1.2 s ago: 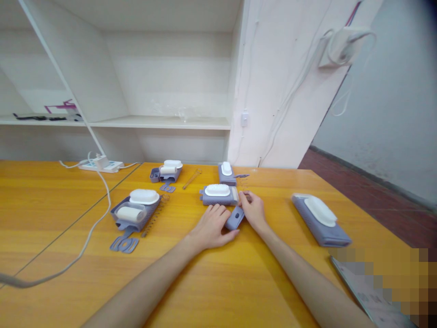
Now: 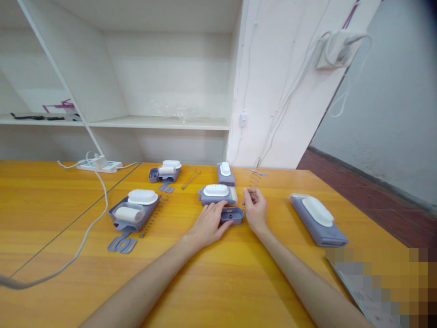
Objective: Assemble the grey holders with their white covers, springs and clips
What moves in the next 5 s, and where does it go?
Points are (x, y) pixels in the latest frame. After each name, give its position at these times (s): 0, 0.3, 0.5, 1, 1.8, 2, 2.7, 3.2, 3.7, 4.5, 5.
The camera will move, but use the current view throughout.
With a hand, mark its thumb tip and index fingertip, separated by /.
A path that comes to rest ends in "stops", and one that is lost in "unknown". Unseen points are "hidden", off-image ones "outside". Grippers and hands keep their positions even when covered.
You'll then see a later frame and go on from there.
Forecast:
grey oval end cap: (231, 215) (229, 213) (228, 213) (228, 213) (227, 212) (226, 211) (227, 211) (227, 212) (228, 211) (209, 193) (208, 193)
metal spring with grey plate: (254, 184) (247, 187) (238, 187) (232, 187) (232, 192) (231, 192) (229, 195) (228, 199) (230, 198) (190, 185) (192, 186)
left hand: (231, 222)/(230, 205) (229, 220)/(228, 203) (228, 219)/(225, 201) (228, 219)/(226, 201) (229, 219)/(226, 201) (229, 219)/(226, 200) (228, 219)/(226, 201) (227, 218)/(225, 201) (228, 219)/(227, 203) (213, 199)/(205, 193) (213, 198)/(206, 195)
right hand: (246, 190)/(246, 194) (236, 194)/(235, 194) (232, 196)/(232, 189) (230, 195)/(230, 191) (225, 200)/(230, 195) (224, 201)/(229, 197) (223, 204)/(228, 201) (223, 207)/(227, 204) (225, 207)/(229, 204) (236, 200)/(238, 190) (227, 211)/(233, 192)

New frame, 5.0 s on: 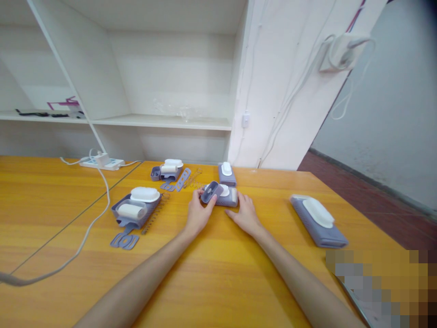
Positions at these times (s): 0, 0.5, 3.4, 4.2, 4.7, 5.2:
grey oval end cap: (210, 192) (212, 194) hidden (189, 190) (188, 189) (196, 191)
metal spring with grey plate: (194, 185) (194, 186) hidden (208, 187) (205, 189) (208, 193)
grey holder with white cover: (223, 195) (228, 196) (245, 188) (241, 190) (237, 193) (232, 197)
right hand: (228, 210)/(235, 192) (229, 209)/(236, 190) (250, 200)/(259, 183) (249, 202)/(255, 184) (248, 204)/(251, 184) (245, 207)/(245, 187)

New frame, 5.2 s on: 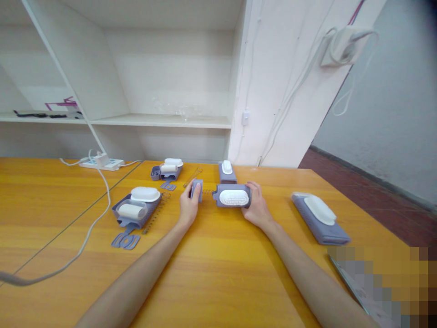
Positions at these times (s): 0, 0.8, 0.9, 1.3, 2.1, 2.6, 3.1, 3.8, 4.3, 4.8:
grey oval end cap: (197, 190) (206, 194) (207, 194) (209, 197) (209, 199) (209, 200) (215, 219) hidden hidden hidden
grey holder with white cover: (233, 196) (232, 197) (231, 196) (231, 198) (227, 199) (226, 200) (230, 203) (262, 184) (278, 175) (283, 173)
left hand: (200, 186)/(199, 180) (214, 196)/(211, 184) (213, 196)/(211, 185) (220, 209)/(211, 182) (223, 211)/(214, 185) (223, 209)/(213, 190) (213, 199)/(215, 188) (219, 204)/(222, 196) stops
right hand: (246, 206)/(245, 185) (243, 208)/(241, 185) (243, 208)/(241, 185) (243, 210)/(240, 186) (239, 211)/(239, 186) (233, 212)/(238, 186) (220, 218)/(214, 202) (255, 195)/(260, 191) (279, 178)/(280, 178) (275, 181)/(282, 177)

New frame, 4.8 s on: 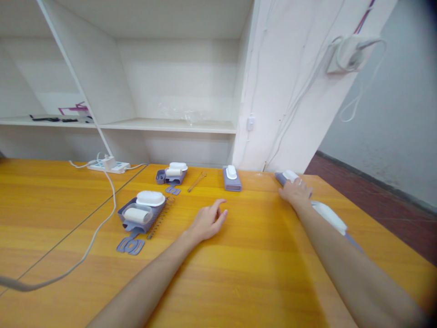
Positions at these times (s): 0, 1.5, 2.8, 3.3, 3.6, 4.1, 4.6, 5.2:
white oval cover: (151, 198) (151, 198) (151, 198) (151, 198) (151, 198) (155, 197) (170, 193) (242, 213)
left hand: (226, 213)/(227, 203) (217, 200)/(214, 194) (219, 202)/(218, 200) (222, 207)/(220, 199) (181, 202)/(170, 189) (173, 200)/(154, 195) (179, 198)/(166, 191) (248, 219)/(241, 205)
right hand: (281, 187)/(288, 183) (254, 204)/(254, 197) stops

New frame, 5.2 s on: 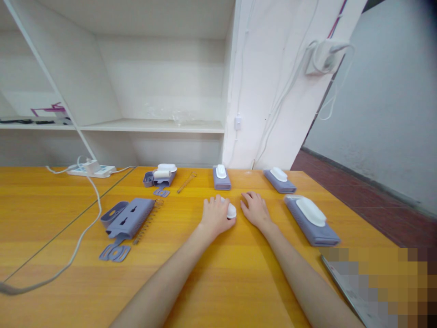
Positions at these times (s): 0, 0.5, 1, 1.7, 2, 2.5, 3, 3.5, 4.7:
white oval cover: (230, 211) (237, 208) (242, 200) (261, 198) (264, 201) stops
white roller: hidden (228, 215) (225, 207) (249, 199) (249, 199) (250, 199) (249, 199) (249, 199) (239, 204)
grey holder body: (132, 218) (132, 218) (132, 218) (134, 212) (134, 211) (148, 203) (214, 257) (188, 221) (217, 207)
long metal spring: (149, 222) (149, 222) (149, 222) (149, 222) (161, 227) (173, 241) (169, 262) (149, 237) (124, 244)
left hand: (236, 217)/(229, 204) (239, 219)/(234, 199) (165, 198)/(154, 192) (151, 208)/(139, 205) (151, 207)/(141, 203) (164, 204)/(156, 190) (224, 274)/(228, 243) (199, 228)/(198, 209) (229, 220)/(227, 201)
right hand: (243, 201)/(242, 196) (242, 188)/(240, 186) (226, 212)/(225, 200) (247, 202)/(251, 198) (248, 202)/(252, 198) (248, 202)/(252, 198) (247, 202)/(251, 198) (248, 202)/(251, 198) (237, 205)/(237, 196)

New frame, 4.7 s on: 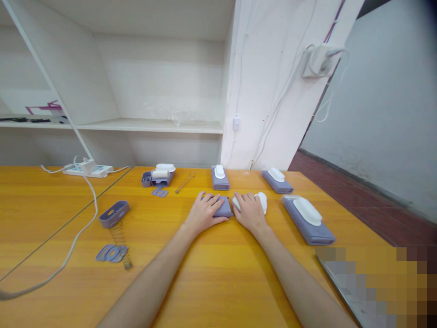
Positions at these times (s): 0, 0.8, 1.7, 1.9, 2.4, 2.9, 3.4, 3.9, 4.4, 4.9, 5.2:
white roller: (238, 203) (242, 201) (247, 195) (245, 196) (247, 195) (234, 201) stops
left hand: (227, 220)/(226, 201) (225, 214)/(216, 197) (227, 217)/(222, 198) (227, 217)/(222, 198) (227, 218)/(220, 197) (225, 219)/(218, 195) (225, 219)/(218, 193) stops
right hand: (235, 204)/(235, 196) (241, 200)/(244, 197) (250, 188)/(243, 189) (245, 189)/(245, 189) (243, 193)/(246, 189) (235, 194)/(233, 190) (233, 195)/(231, 194) (232, 196)/(230, 194) (226, 201)/(230, 194) (222, 206)/(228, 193) (222, 207)/(228, 192)

